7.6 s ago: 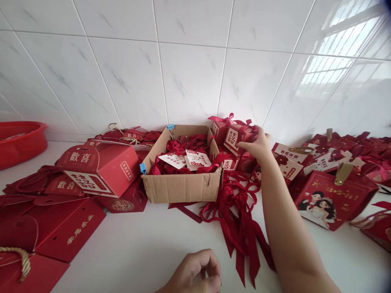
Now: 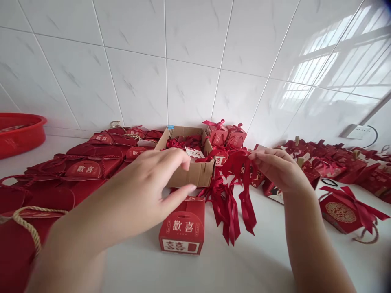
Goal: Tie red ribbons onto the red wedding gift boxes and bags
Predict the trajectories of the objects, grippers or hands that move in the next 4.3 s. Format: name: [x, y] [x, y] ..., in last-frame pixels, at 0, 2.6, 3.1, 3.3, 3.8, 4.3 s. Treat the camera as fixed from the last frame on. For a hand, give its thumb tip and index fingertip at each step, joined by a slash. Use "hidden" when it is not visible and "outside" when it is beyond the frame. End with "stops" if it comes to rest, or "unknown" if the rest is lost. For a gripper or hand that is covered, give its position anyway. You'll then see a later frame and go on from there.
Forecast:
red gift box with rounded flaps: [183, 228] [183, 228] [183, 228] [183, 228] [187, 226] [194, 216]
red satin ribbon: [246, 167] [231, 161] [234, 149] [227, 149] [299, 213] [291, 227]
bunch of red ribbons: [232, 195] [237, 209] stops
right hand: [255, 155]/[248, 159] [329, 144]/[314, 153] [328, 142]/[334, 133] [339, 143]/[338, 138] [348, 142]/[358, 134] [280, 167]/[275, 163]

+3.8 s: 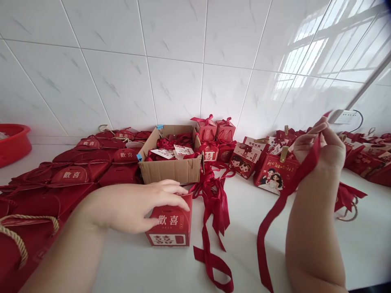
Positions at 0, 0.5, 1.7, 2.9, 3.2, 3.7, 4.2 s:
red gift box with rounded flaps: [170, 221] [179, 211] [177, 215] [172, 216] [169, 216] [169, 216] [178, 210]
red satin ribbon: [282, 199] [261, 212] [246, 219] [235, 215] [226, 214] [225, 219] [217, 177]
left hand: [157, 215]/[190, 212] [187, 201]/[175, 197] [172, 206]/[182, 195] [177, 191]/[176, 200] [180, 180]/[174, 188] [179, 182]/[173, 189] [165, 196]/[160, 202]
right hand: [322, 128]/[331, 120] [252, 157]/[248, 154] [205, 208]/[201, 203] [194, 207]/[186, 207] [187, 192]/[186, 179] [193, 189]/[195, 191] [272, 137]/[271, 140]

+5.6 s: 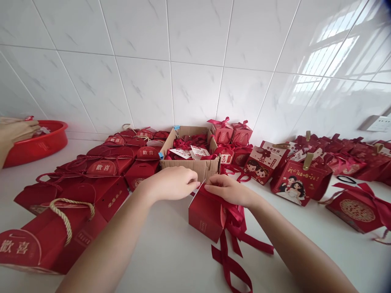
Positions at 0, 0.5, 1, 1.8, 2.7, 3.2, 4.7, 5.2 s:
red gift box with rounded flaps: [207, 212] [208, 211] [202, 208] [198, 212] stops
red satin ribbon: [246, 237] [188, 164] [175, 171] [198, 192] [195, 190] [193, 190] [194, 217] [192, 218]
left hand: [200, 183]/[187, 193] [169, 136]/[173, 142] [146, 124]/[149, 133] [133, 121]/[131, 132] [171, 132]/[170, 121] [177, 127]/[180, 121] [177, 124]/[175, 122] [174, 121]/[155, 121]
right hand: [204, 188]/[211, 195] [231, 176]/[240, 185] [218, 214]/[234, 205] [256, 189]/[270, 198] [261, 147]/[255, 137] [240, 136]/[239, 128] [260, 141]/[263, 125] [262, 141]/[263, 127]

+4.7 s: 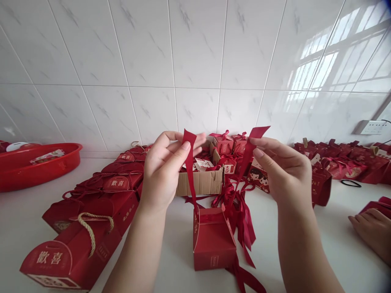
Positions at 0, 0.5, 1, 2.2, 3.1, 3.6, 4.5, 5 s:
left hand: [192, 143]/[190, 142] [191, 141]/[178, 143] [196, 145]/[191, 137] [193, 146]/[190, 131] [198, 150]/[194, 132] [212, 158]/[211, 157] [220, 165]/[211, 152] [219, 167]/[213, 152]
right hand: [255, 152]/[255, 140] [257, 152]/[256, 141] [256, 153]/[253, 147] [258, 150]/[257, 142] [257, 149]/[256, 142] [235, 157]/[236, 144] [221, 166]/[218, 160] [222, 165]/[219, 168]

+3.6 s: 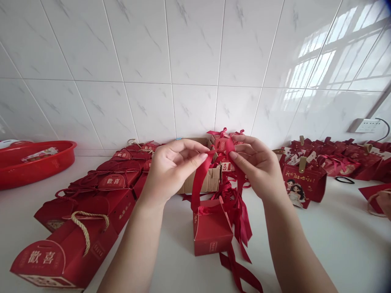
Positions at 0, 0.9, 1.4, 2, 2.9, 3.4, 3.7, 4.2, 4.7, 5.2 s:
red satin ribbon: [208, 207] [208, 207] [208, 207] [208, 207] [210, 186] [207, 178] [205, 173] [217, 192] [212, 213] [214, 213]
left hand: [208, 155]/[207, 153] [217, 162]/[208, 149] [216, 164]/[209, 149] [215, 162]/[209, 149] [209, 171]/[212, 161] [211, 157]/[207, 152] [208, 149]/[210, 148] [180, 173]/[190, 162] [136, 227]/[152, 231] [204, 214]/[195, 211]
right hand: [231, 154]/[232, 141] [218, 163]/[214, 157] [218, 162]/[216, 166] [219, 163]/[212, 159] [223, 183]/[214, 184] [220, 181]/[211, 182] [226, 178]/[209, 176] [252, 186]/[254, 197] [275, 220]/[279, 229] [229, 207]/[233, 212]

